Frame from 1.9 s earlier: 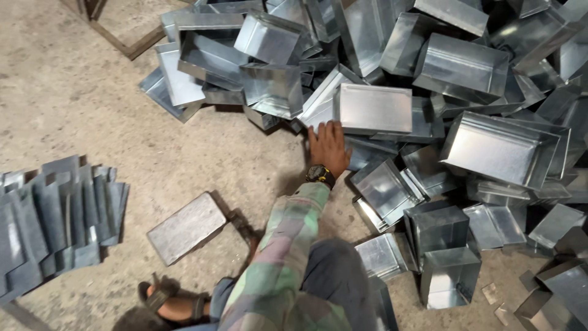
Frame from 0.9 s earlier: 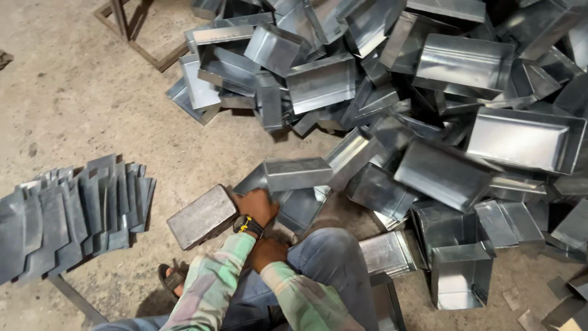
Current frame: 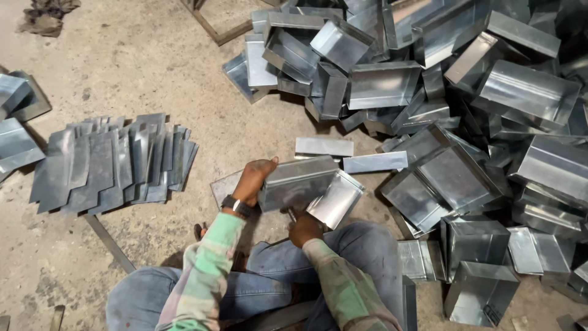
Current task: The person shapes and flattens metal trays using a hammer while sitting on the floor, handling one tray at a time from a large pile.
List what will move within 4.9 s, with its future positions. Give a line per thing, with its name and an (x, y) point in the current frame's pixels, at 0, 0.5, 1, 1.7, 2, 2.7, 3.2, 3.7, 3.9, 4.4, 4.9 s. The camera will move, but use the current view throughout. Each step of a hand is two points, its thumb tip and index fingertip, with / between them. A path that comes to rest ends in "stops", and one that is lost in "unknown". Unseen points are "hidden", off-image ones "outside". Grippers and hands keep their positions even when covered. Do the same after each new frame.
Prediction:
ball-peen hammer: (292, 215) (295, 197) (316, 164) (298, 175) (318, 162) (310, 157) (300, 173) (305, 166) (315, 167) (293, 169) (298, 178)
rectangular sheet-metal tray: (298, 183) (248, 186) (243, 172) (243, 169) (246, 177) (250, 185) (250, 185) (242, 176) (243, 172) (245, 182) (250, 186)
left hand: (277, 164)/(275, 175) (237, 213)/(233, 210) (250, 174)/(226, 154) (249, 177)/(227, 150) (254, 189)/(232, 159) (258, 198)/(236, 165) (253, 184)/(242, 170) (261, 183)/(239, 156) (258, 177)/(237, 147) (262, 189)/(243, 159) (257, 182)/(252, 164)
right hand: (292, 224)/(295, 215) (301, 214)/(306, 206) (306, 202)/(313, 182) (300, 203)/(305, 193) (315, 196)/(318, 183) (308, 195)/(315, 175) (307, 201)/(311, 188) (309, 199)/(314, 183) (308, 208)/(317, 187) (299, 206)/(303, 189) (303, 203)/(308, 190)

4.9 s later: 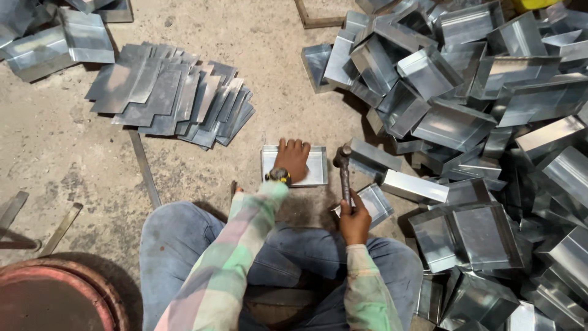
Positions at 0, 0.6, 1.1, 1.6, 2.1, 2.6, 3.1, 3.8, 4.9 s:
ball-peen hammer: (345, 175) (355, 163) (403, 173) (428, 170) (365, 168) (370, 165) (355, 171) (316, 173) (354, 166)
rectangular sheet-metal tray: (294, 165) (303, 158) (301, 158) (300, 159) (297, 159) (297, 159) (298, 164) (311, 157) (293, 160)
left hand: (302, 164)/(303, 146) (307, 162)/(310, 153) (305, 163)/(305, 150) (303, 163)/(303, 151) (301, 165)/(299, 149) (300, 166)/(298, 148) (266, 165)/(253, 142) (289, 170)/(279, 156) (289, 150)/(290, 144)
right hand: (341, 200)/(350, 189) (353, 195)/(359, 182) (370, 204)/(385, 188) (391, 206)/(409, 190) (356, 200)/(359, 191) (359, 199)/(360, 186) (351, 204)/(352, 189) (322, 202)/(326, 191) (348, 209)/(359, 187)

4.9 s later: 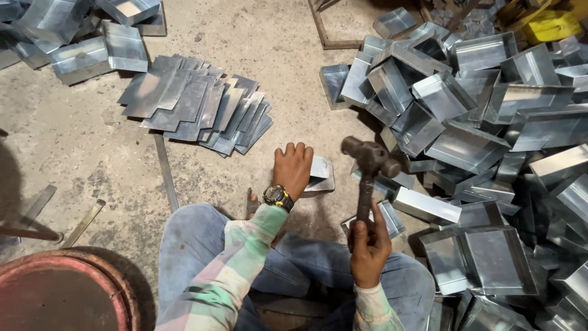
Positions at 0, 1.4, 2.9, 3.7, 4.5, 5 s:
ball-peen hammer: (367, 179) (434, 239) (348, 185) (361, 208) (339, 208) (337, 224)
rectangular sheet-metal tray: (308, 170) (300, 177) (301, 175) (304, 193) (108, 42) hidden
left hand: (305, 160)/(306, 154) (308, 178)/(306, 167) (309, 171)/(306, 167) (308, 187)/(308, 185) (123, 34)/(82, 55) (360, 199)/(361, 191)
right hand: (359, 221)/(371, 201) (380, 233)/(402, 217) (351, 216)/(350, 214) (360, 226)/(358, 230) (338, 222)/(344, 227) (330, 229)/(339, 226)

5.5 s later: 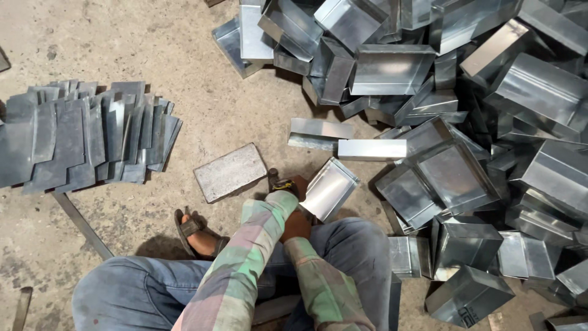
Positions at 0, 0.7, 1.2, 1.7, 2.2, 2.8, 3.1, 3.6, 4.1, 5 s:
ball-peen hammer: (274, 178) (278, 191) (278, 185) (281, 163) (292, 165) (274, 175) (290, 164) (291, 161) (288, 158) (280, 164)
rectangular sheet-metal tray: (328, 188) (240, 169) (231, 173) (229, 156) (225, 154) (228, 159) (236, 177) (236, 177) (229, 165) (232, 155)
left hand: (302, 189)/(299, 182) (203, 161)/(206, 158) (236, 175)/(204, 155) (231, 159)/(205, 138) (229, 157)/(205, 136) (238, 167)/(210, 143) (242, 190)/(215, 158) (223, 167)/(217, 157) (249, 169)/(227, 139) (251, 163)/(228, 129)
right hand: (276, 219)/(284, 210) (281, 213)/(289, 209) (282, 201)/(289, 198) (283, 201)/(291, 176) (286, 199)/(293, 177) (281, 200)/(286, 178) (282, 198)/(292, 175) (293, 192)/(298, 171) (295, 192)/(301, 171) (286, 194)/(291, 175)

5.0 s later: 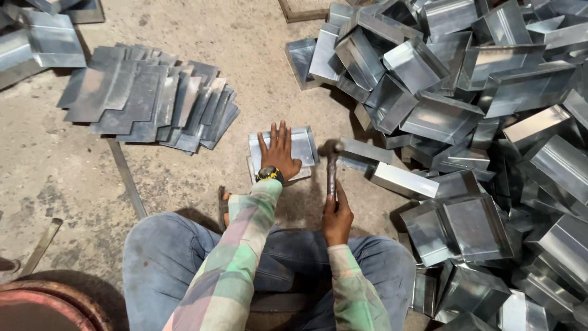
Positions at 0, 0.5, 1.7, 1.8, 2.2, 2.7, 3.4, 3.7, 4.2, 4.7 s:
ball-peen hammer: (332, 168) (334, 161) (363, 161) (377, 164) (341, 162) (331, 169) (354, 167) (331, 168) (317, 172) (280, 178)
rectangular sheet-metal tray: (283, 150) (283, 172) (280, 158) (278, 158) (278, 159) (277, 161) (277, 157) (277, 161) (279, 160) (290, 157)
left hand: (298, 162)/(286, 126) (297, 188)/(288, 148) (285, 167)/(280, 150) (284, 167)/(280, 149) (282, 165)/(279, 147) (278, 163)/(277, 150) (278, 165)/(277, 149) (275, 164)/(273, 146) (255, 176)/(245, 157) (263, 177)/(253, 161)
right hand: (331, 197)/(338, 181) (332, 192)/(343, 175) (355, 198)/(366, 178) (358, 203)/(372, 180) (342, 195)/(349, 175) (339, 199)/(345, 178) (343, 203)/(351, 183) (332, 201)/(337, 185) (319, 203)/(325, 185) (294, 208)/(298, 190)

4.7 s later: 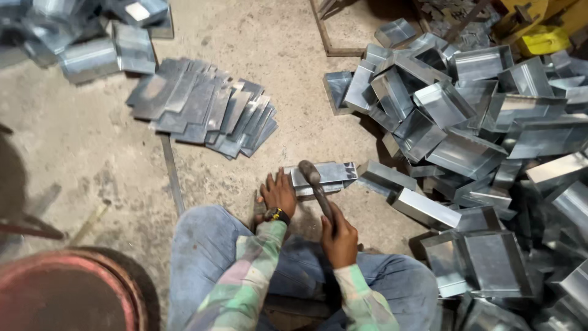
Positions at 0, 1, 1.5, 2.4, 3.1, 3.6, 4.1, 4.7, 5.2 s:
ball-peen hammer: (317, 188) (359, 179) (348, 183) (427, 227) (342, 193) (346, 190) (359, 185) (372, 186) (352, 187)
rectangular sheet-metal tray: (320, 176) (310, 178) (310, 176) (298, 179) (300, 180) (303, 180) (308, 174) (309, 179) (312, 178)
left hand: (292, 191)/(285, 175) (303, 168)/(303, 163) (295, 174)/(296, 156) (302, 178)/(304, 171) (302, 181)/(305, 171) (304, 183)/(305, 168) (279, 174)/(279, 159) (309, 165)/(310, 161) (311, 165)/(312, 160)
right hand: (326, 218)/(332, 202) (362, 212)/(372, 193) (353, 214)/(359, 197) (381, 228)/(401, 214) (347, 217)/(356, 205) (347, 216)/(352, 207) (357, 214)/(363, 203) (369, 220)/(382, 198) (358, 220)/(364, 198)

